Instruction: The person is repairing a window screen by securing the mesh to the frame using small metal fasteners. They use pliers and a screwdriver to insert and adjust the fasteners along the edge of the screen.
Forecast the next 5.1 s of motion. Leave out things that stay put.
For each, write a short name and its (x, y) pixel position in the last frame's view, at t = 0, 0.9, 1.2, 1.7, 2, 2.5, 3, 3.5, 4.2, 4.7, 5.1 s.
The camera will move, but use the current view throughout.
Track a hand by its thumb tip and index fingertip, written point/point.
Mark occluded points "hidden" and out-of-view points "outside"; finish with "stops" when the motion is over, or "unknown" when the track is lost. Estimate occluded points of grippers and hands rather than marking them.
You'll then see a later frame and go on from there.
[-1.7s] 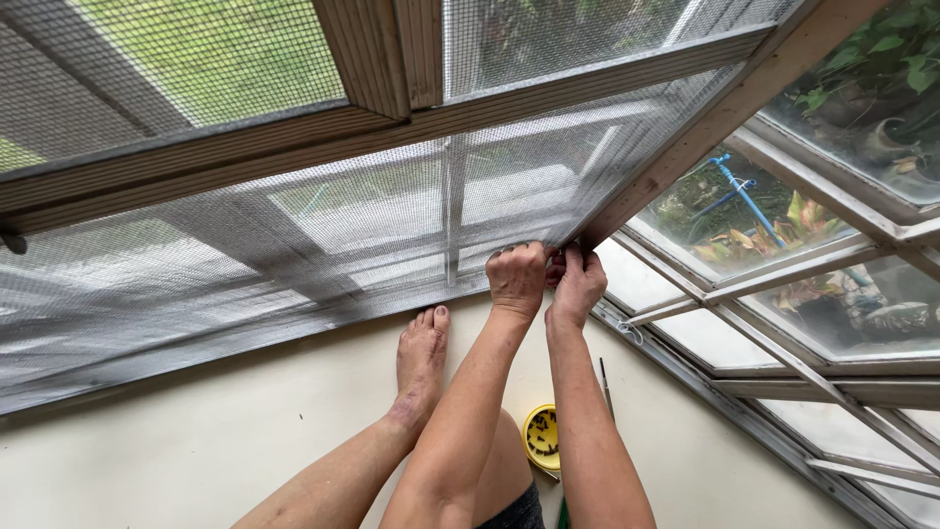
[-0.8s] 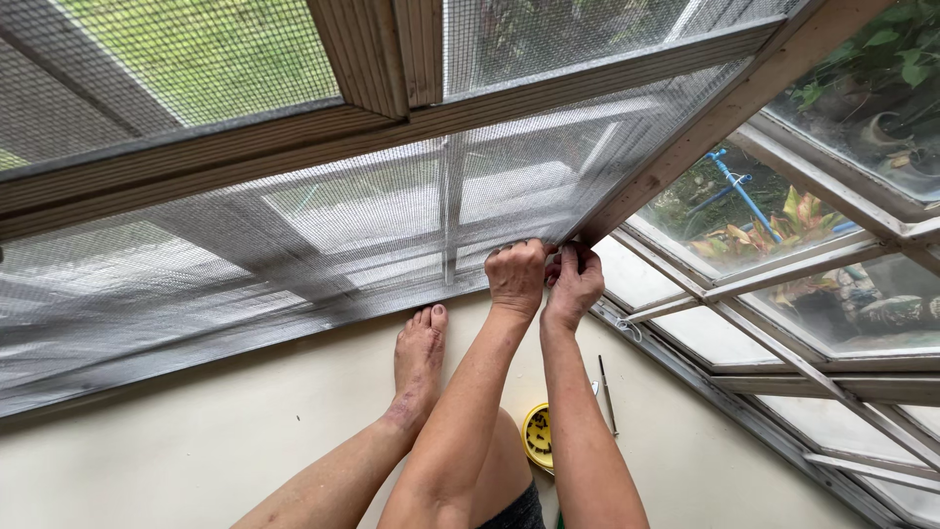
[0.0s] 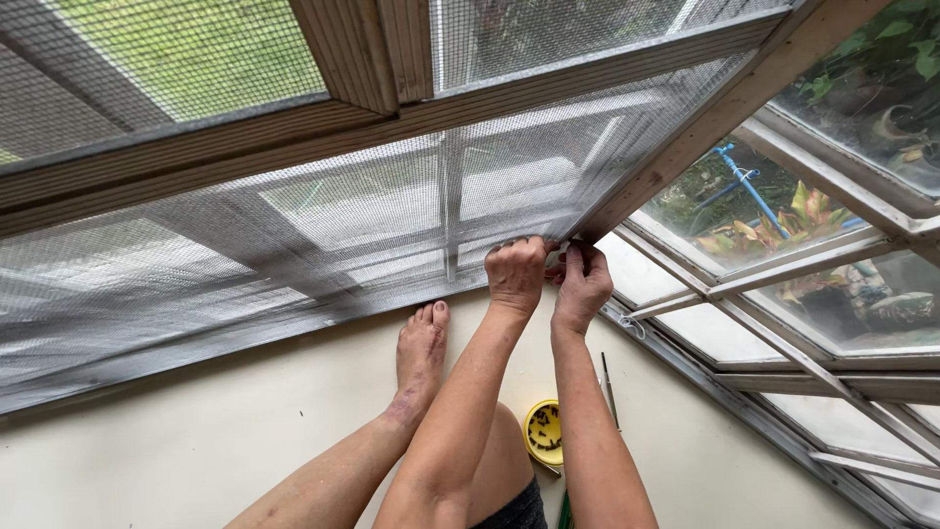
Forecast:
thin metal precision screwdriver: (609, 389) (604, 378) (602, 376) (610, 353) (604, 301) (599, 284) (588, 272) (585, 266) (583, 260) (604, 284) (609, 273)
gray window screen mesh: (338, 238) (341, 238) (352, 219) (339, 211) (356, 218) (369, 218) (368, 218) (363, 216) (364, 215) (356, 209) (366, 205)
left hand: (554, 243)/(536, 258) (552, 244)/(538, 259) (547, 242)/(539, 255) (544, 242)/(540, 247) (567, 247)/(548, 258) (567, 251)/(550, 263) (562, 252)/(552, 262) (563, 253)/(552, 264) (558, 250)/(553, 257) (553, 245)/(557, 244) (557, 241)/(560, 246)
right hand: (574, 245)/(570, 247) (593, 300)/(598, 303) (602, 394)/(609, 406) (607, 368)/(612, 371) (607, 318)/(604, 309) (594, 302)/(599, 279) (579, 290)/(586, 266) (580, 284)/(584, 264) (580, 274)/(581, 256) (596, 297)/(594, 289) (594, 286)/(599, 268)

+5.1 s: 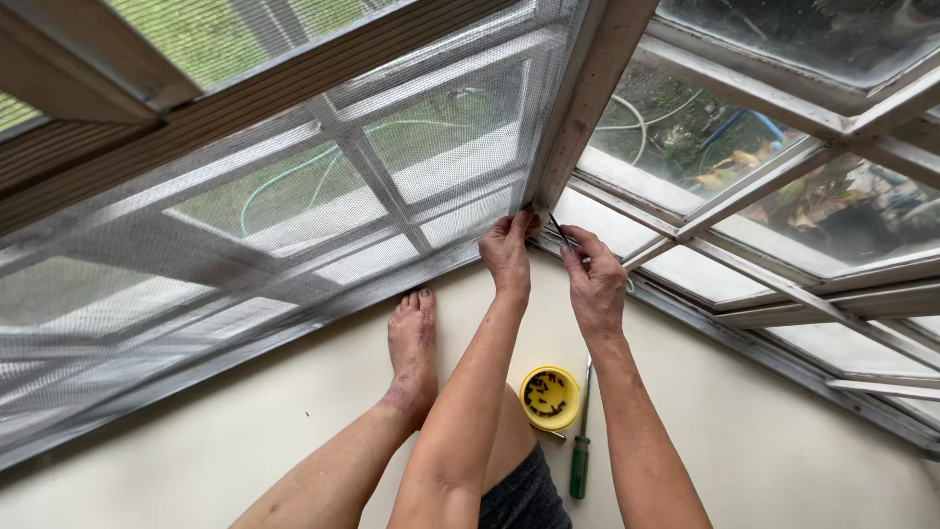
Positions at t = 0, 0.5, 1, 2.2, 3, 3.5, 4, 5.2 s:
thin metal precision screwdriver: (564, 235) (549, 232) (541, 226) (537, 224) (546, 223) (546, 227) (547, 222) (540, 220)
gray window screen mesh: (323, 217) (324, 215) (331, 216) (324, 226) (306, 244) (313, 261) (316, 261) (315, 253)
left hand: (526, 208)/(531, 212) (517, 210)/(521, 227) (520, 213)/(525, 231) (520, 211)/(526, 228) (524, 216)/(523, 228) (523, 217)/(522, 226) (523, 216)/(522, 229) (527, 213)/(529, 227)
right hand: (565, 248)/(566, 229) (553, 245)/(555, 225) (547, 237)/(547, 221) (546, 239)/(541, 213) (529, 213)/(540, 206) stops

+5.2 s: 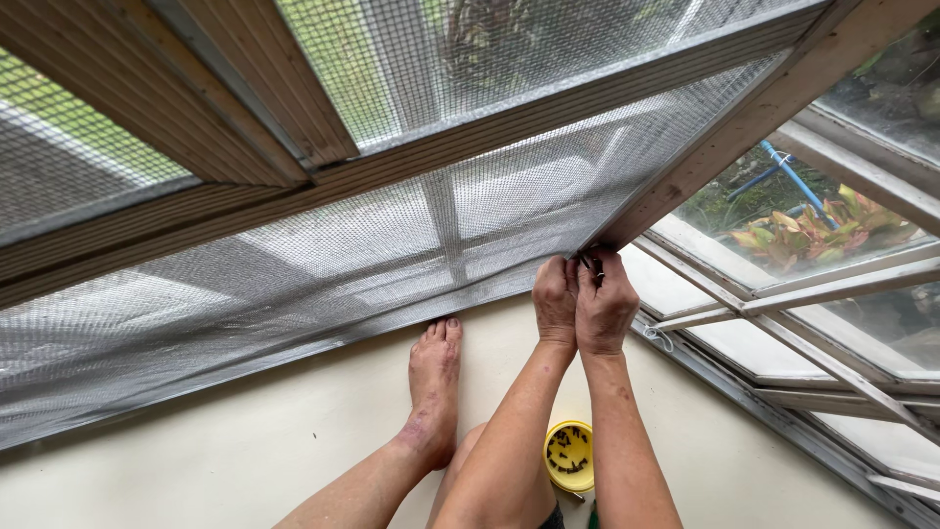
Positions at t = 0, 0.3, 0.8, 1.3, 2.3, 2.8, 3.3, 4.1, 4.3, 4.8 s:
thin metal precision screwdriver: (592, 267) (582, 266) (585, 263) (586, 264) (630, 287) (601, 277) (601, 274) (621, 352) (598, 375) (598, 375)
gray window screen mesh: (352, 264) (354, 261) (355, 263) (355, 265) (362, 253) (360, 256) (362, 261) (363, 249) (361, 243) (319, 274)
left hand: (575, 257)/(573, 271) (573, 258)/(571, 272) (576, 259)/(575, 276) (575, 261)/(572, 274) (586, 259)/(579, 271) (576, 252)/(574, 275) (578, 256)/(578, 274) (569, 269)/(569, 274) (575, 273)/(574, 274) (566, 280)/(565, 283)
right hand: (582, 258)/(590, 254) (583, 262)/(593, 256) (586, 259)/(592, 257) (588, 261)/(594, 257) (622, 283)/(629, 286) (607, 295)/(609, 280) (606, 291)/(609, 272) (616, 357)/(630, 345) (599, 309)/(601, 303) (578, 269)/(583, 266)

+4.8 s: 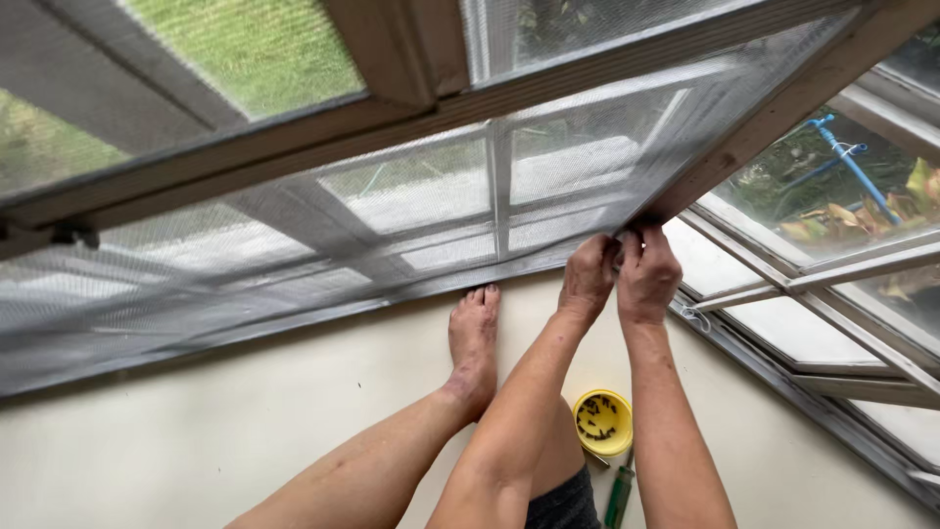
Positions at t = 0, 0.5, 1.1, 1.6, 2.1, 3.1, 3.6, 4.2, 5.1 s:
gray window screen mesh: (374, 220) (360, 231) (365, 228) (325, 251) (345, 240) (372, 229) (375, 232) (374, 224) (374, 219)
left hand: (613, 244)/(612, 248) (594, 251)/(585, 236) (602, 245)/(595, 225) (589, 256)/(583, 240) (588, 263)/(583, 241) (592, 254)/(589, 237) stops
right hand: (629, 232)/(633, 230) (616, 228)/(614, 228) (622, 222)/(624, 225) (610, 245)/(614, 240) (614, 237)/(619, 234) (619, 233)/(626, 229) (619, 230)/(618, 233) (618, 226)/(617, 224) (614, 223)/(610, 226)

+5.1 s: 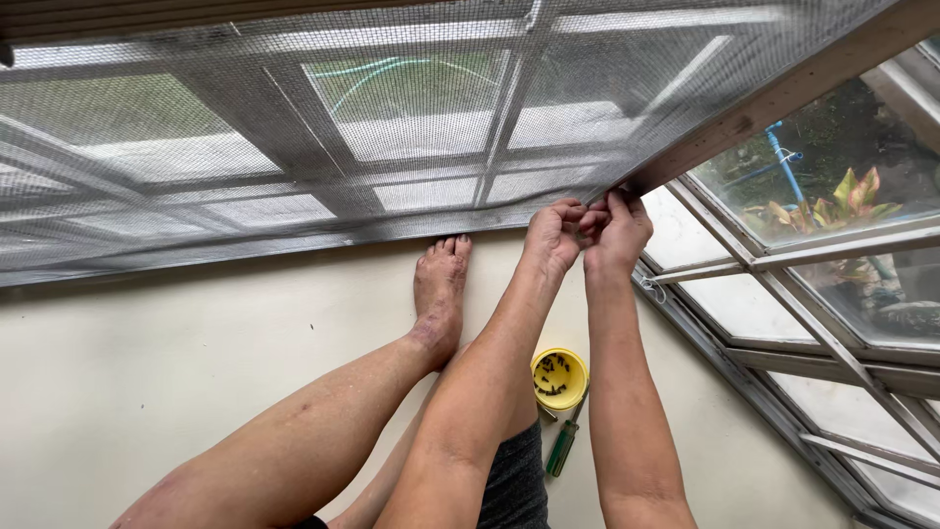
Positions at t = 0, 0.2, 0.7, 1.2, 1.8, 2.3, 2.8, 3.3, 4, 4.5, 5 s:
gray window screen mesh: (355, 140) (353, 141) (348, 125) (348, 125) (325, 144) (256, 192) (290, 178) (347, 155) (321, 161) stops
left hand: (578, 212)/(576, 198) (576, 214)/(575, 198) (593, 207)/(619, 176) (559, 216)/(603, 188) (595, 221)/(588, 206) (567, 253)/(568, 235) (592, 230)/(602, 226) (601, 221)/(605, 221) (570, 261)/(547, 257) (393, 277)/(387, 266) (444, 288)/(442, 280)
right hand: (613, 189)/(608, 191) (619, 203)/(611, 208) (633, 218)/(630, 206) (620, 194)/(625, 190) (619, 200)/(625, 196) unknown

